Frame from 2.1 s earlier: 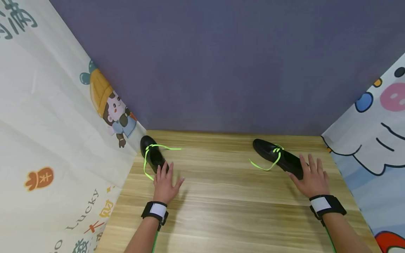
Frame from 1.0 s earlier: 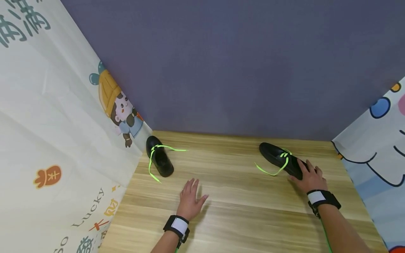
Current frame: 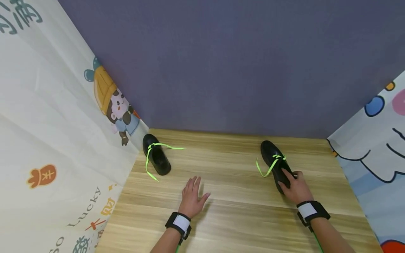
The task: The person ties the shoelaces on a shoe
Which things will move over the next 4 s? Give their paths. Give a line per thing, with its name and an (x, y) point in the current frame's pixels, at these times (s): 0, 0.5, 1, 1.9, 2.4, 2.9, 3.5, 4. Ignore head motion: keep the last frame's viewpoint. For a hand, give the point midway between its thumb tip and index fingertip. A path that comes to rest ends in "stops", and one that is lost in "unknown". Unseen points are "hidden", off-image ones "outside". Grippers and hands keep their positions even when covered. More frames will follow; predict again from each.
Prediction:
black leather shoe: (278, 166) (276, 165) (263, 175) (243, 189) (235, 195) (233, 199) stops
neon green shoelace: (277, 159) (275, 158) (263, 168) (242, 181) (233, 186) (232, 188) stops
left hand: (206, 187) (205, 186) (207, 185) (219, 186) (228, 190) (229, 194) (228, 199) (226, 196)
right hand: (286, 177) (285, 173) (271, 184) (247, 216) (236, 225) (245, 198) (245, 197) (249, 198)

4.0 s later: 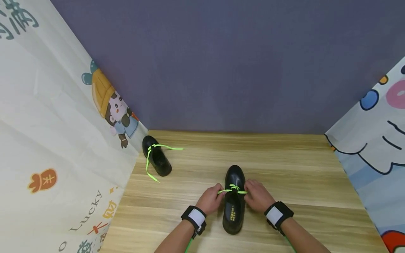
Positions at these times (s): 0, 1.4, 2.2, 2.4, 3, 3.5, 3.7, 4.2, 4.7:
left hand: (227, 195) (225, 195) (209, 192) (211, 191) (212, 178) (220, 174) (225, 180) (234, 181) (237, 183)
right hand: (249, 196) (249, 194) (265, 194) (265, 194) (262, 183) (253, 176) (248, 179) (240, 183) (237, 184)

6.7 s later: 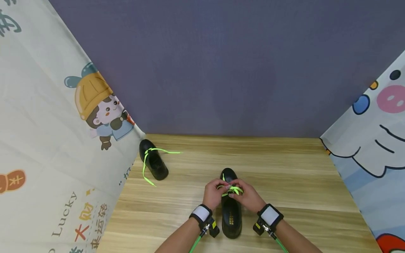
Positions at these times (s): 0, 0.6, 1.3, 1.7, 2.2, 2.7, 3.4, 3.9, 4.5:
left hand: (232, 187) (230, 188) (218, 191) (206, 196) (203, 196) (210, 202) (222, 196) (221, 199) (221, 187)
right hand: (231, 191) (237, 190) (251, 193) (266, 197) (272, 199) (264, 201) (244, 205) (245, 200) (244, 194)

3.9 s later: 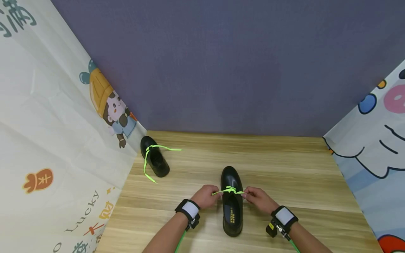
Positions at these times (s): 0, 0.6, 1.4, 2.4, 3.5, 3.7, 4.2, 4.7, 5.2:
left hand: (222, 197) (222, 185) (230, 182) (232, 183) stops
right hand: (246, 198) (245, 192) (241, 186) (237, 181) (236, 182) (235, 181) (235, 186) stops

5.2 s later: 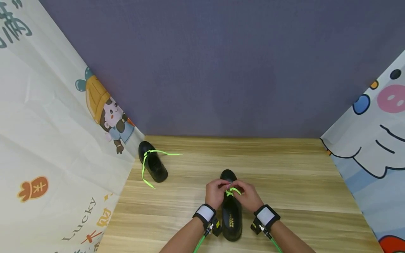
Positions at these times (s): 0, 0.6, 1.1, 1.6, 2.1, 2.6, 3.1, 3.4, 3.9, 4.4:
left hand: (232, 185) (232, 186) (232, 187) (232, 189) (232, 188) (230, 187) (224, 186) (222, 186) stops
right hand: (233, 191) (232, 194) (232, 193) (234, 196) (234, 198) (235, 200) (237, 204) (240, 204) stops

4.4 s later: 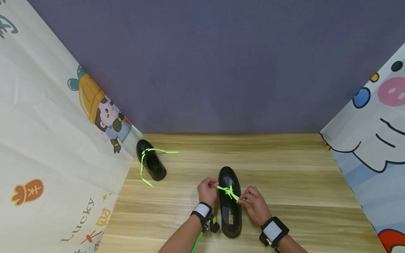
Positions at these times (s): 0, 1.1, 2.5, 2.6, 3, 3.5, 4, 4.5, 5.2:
black leather shoe: (230, 201) (230, 201) (231, 177) (231, 175) (234, 166) (237, 161) stops
neon green shoelace: (229, 190) (229, 191) (231, 167) (231, 164) (234, 155) (236, 149) stops
left hand: (219, 184) (220, 186) (220, 183) (218, 183) (213, 183) (210, 182) (185, 163) (164, 155) (161, 157)
right hand: (241, 204) (234, 200) (227, 190) (228, 187) (231, 177) (233, 169) (242, 172) (249, 180) (251, 187)

